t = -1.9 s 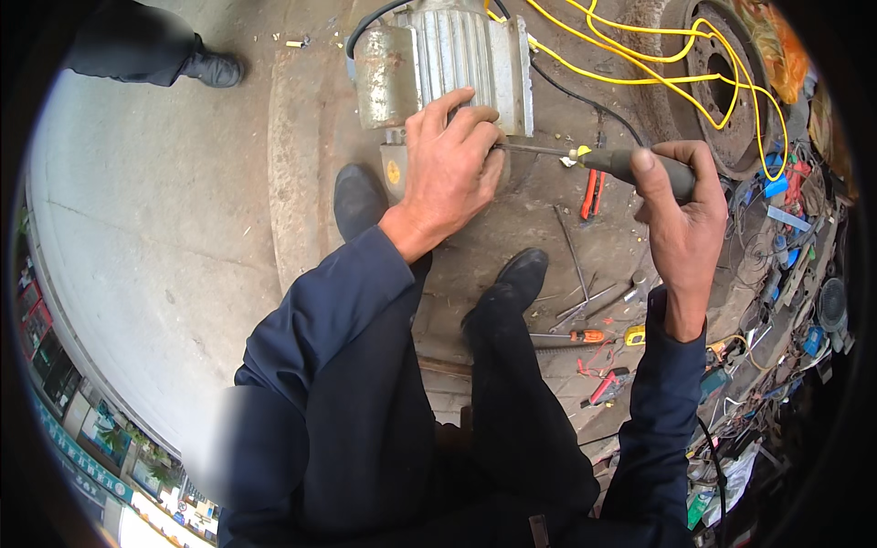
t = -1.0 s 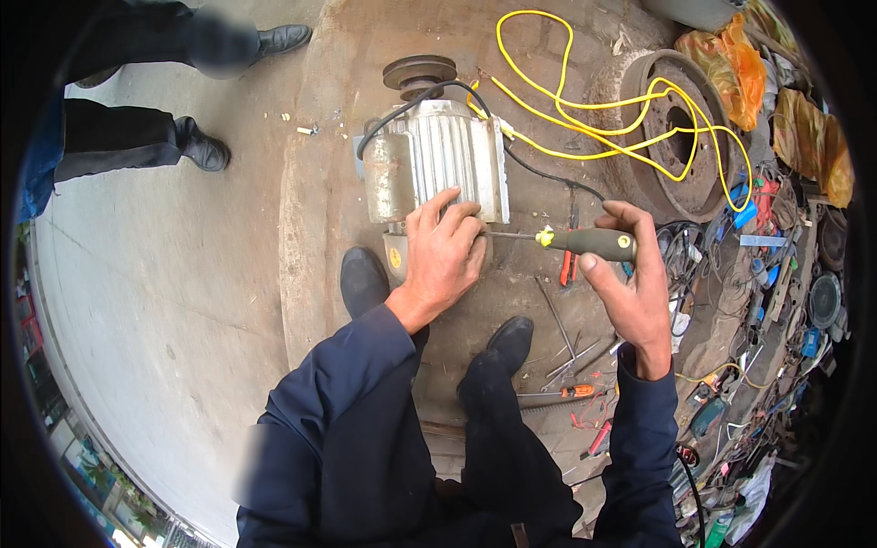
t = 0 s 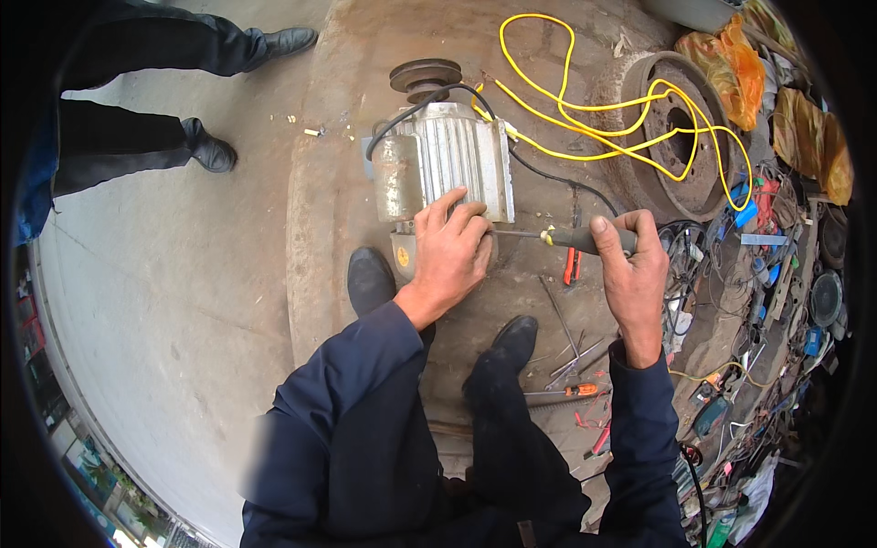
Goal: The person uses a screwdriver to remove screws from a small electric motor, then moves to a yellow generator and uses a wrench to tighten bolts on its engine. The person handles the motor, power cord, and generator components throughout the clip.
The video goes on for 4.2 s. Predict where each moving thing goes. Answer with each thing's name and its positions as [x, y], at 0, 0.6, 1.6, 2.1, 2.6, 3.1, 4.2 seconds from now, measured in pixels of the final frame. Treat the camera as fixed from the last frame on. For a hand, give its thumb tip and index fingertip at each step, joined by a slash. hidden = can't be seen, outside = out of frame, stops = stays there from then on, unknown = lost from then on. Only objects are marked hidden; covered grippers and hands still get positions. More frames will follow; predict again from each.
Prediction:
left hand: [483, 235]/[488, 226] [481, 237]/[486, 227] [478, 246]/[486, 213] [465, 280]/[472, 227] stops
right hand: [593, 226]/[615, 217] [588, 234]/[608, 225] [594, 226]/[611, 214] [598, 230]/[616, 220] [586, 231]/[608, 230] [588, 235]/[611, 229] [583, 242]/[606, 228]

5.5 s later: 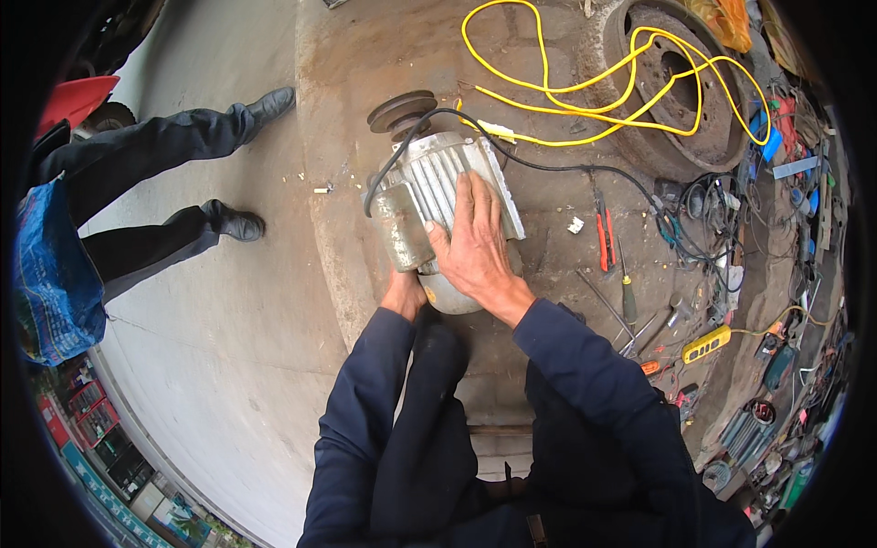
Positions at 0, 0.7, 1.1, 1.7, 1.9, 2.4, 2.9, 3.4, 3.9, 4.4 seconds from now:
grey electric motor with pulley: [441, 205] [448, 201] [477, 194] [488, 192] [483, 207] [409, 252] [431, 242] [449, 227] [464, 212] [471, 196]
left hand: [406, 227]/[425, 222] [407, 231]/[439, 229] [430, 252]/[445, 246] [431, 188]/[452, 179] [415, 207]/[437, 195] [338, 276]/[354, 262] [366, 264]/[387, 249] [366, 229]/[357, 228] [393, 222]/[382, 221] [408, 215]/[391, 215]
right hand: [435, 226]/[466, 175] [465, 210]/[485, 166] [520, 167]/[532, 148] [535, 149]/[537, 145] [529, 158]/[526, 159] [450, 199]/[437, 211] [490, 157]/[468, 170] [488, 150]/[485, 146] [489, 124]/[487, 121] [490, 115]/[485, 128]

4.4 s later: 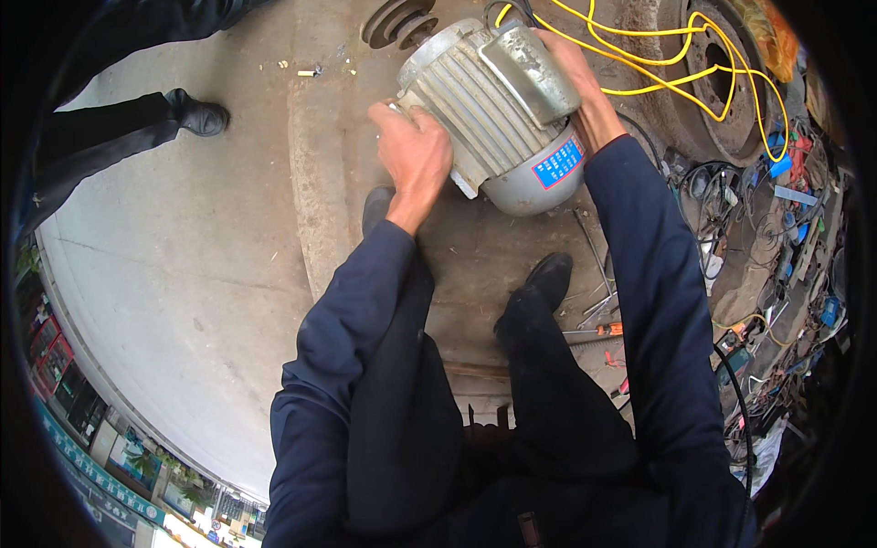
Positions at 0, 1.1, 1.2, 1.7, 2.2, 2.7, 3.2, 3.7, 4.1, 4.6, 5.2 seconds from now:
screwdriver with green and yellow handle: [615, 240] [615, 240] [615, 240] [615, 240] [615, 240] [615, 240] [615, 240] [615, 240] [602, 240] [710, 192] [597, 298]
left hand: [416, 105]/[392, 104] [482, 164]/[477, 150] [482, 164]/[479, 149] [459, 160]/[472, 164] [444, 189]/[448, 179] [436, 212]/[438, 205] [511, 250]/[510, 258] [483, 242]/[483, 242] [476, 239]/[477, 235] [478, 233]/[481, 233] [492, 215]/[501, 214]
right hand: [528, 29]/[516, 41] [521, 144]/[571, 109] [521, 145]/[570, 110] [594, 168]/[611, 150] [589, 325]/[589, 327] [549, 323]/[554, 325] [533, 267]/[545, 274] [573, 247]/[576, 259] [595, 253]/[611, 248] [698, 198]/[700, 195] [615, 332]/[631, 305]

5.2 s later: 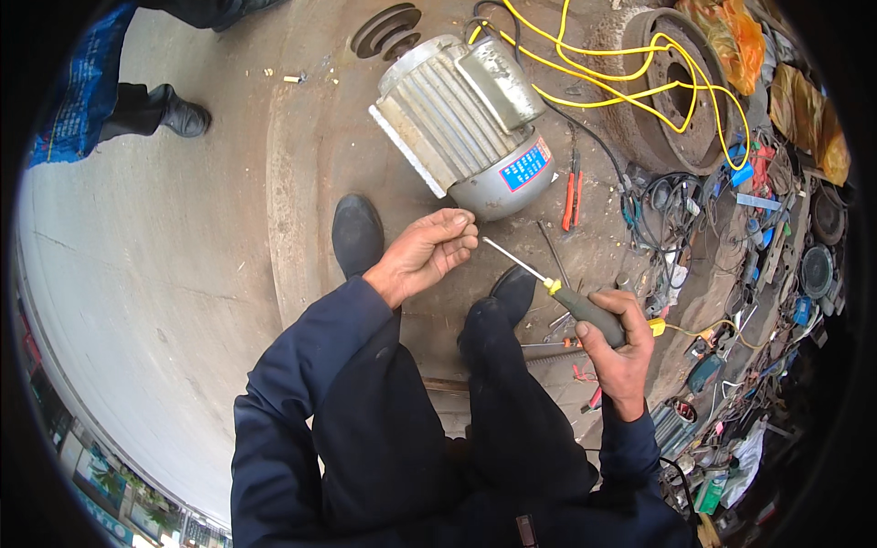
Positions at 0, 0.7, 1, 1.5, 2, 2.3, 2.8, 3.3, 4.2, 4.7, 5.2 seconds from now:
screwdriver with green and yellow handle: [562, 293] [543, 275] [543, 276] [526, 282] [511, 263] [501, 256] [491, 254] [457, 245] hidden hidden hidden
small metal screw: [470, 221] [468, 223] [472, 222] [481, 203] [482, 188] [480, 186] [484, 186] [480, 183] hidden hidden hidden
left hand: [459, 218]/[467, 218] [457, 217]/[467, 214] [459, 217]/[469, 212] [472, 202]/[482, 195] [472, 189]/[482, 189] [471, 187]/[484, 190] [473, 188]/[485, 190] [471, 185]/[485, 192] [76, 361]/[78, 331] [94, 472]/[80, 425] [106, 468]/[90, 410]
right hand: [582, 325]/[596, 298] [563, 305]/[575, 282] [570, 298]/[571, 285] [532, 328]/[550, 305] [516, 313]/[522, 288] [511, 306]/[510, 277] [503, 309]/[494, 277] [465, 317]/[444, 302] [366, 251]/[367, 235] [380, 217]/[389, 202] [388, 195]/[399, 173]

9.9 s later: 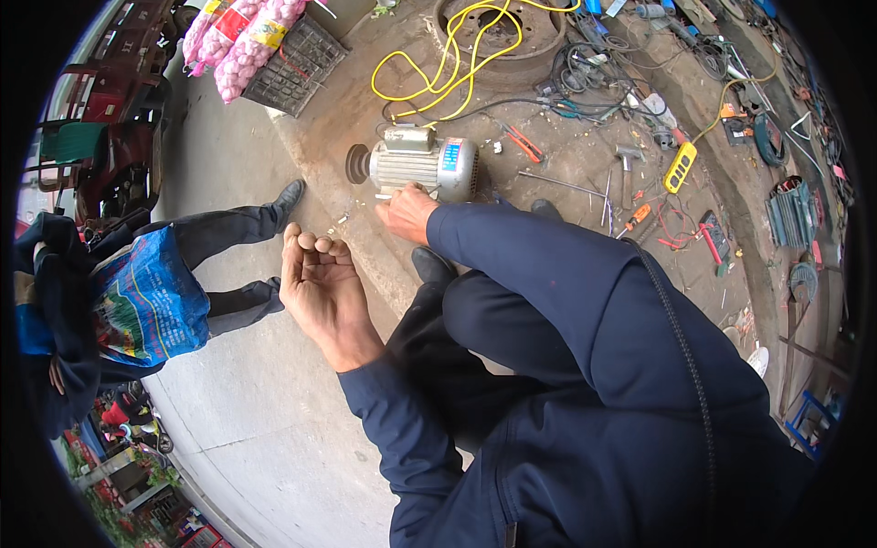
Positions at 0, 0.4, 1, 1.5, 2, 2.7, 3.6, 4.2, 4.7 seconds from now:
grey electric motor with pulley: [414, 164] [414, 164] [414, 164] [414, 164] [414, 164] [414, 164] [420, 179] [429, 177] [407, 203]
screwdriver with green and yellow handle: hidden hidden hidden hidden hidden [583, 159] hidden hidden [569, 178]
left hand: [286, 243]/[291, 227] [286, 245]/[290, 229] [293, 255]/[293, 236] [297, 267]/[297, 251] [297, 275]/[299, 260] [629, 335]/[631, 289] [387, 204]/[401, 214] [398, 201]/[401, 219] [379, 229]/[392, 223]
right hand: [394, 220]/[394, 209] [395, 222]/[391, 211] [395, 229]/[390, 213] [398, 236]/[393, 222] [408, 227]/[400, 214] [597, 149]/[596, 144] [466, 125]/[474, 136] [411, 130]/[419, 142] [391, 181]/[404, 162]

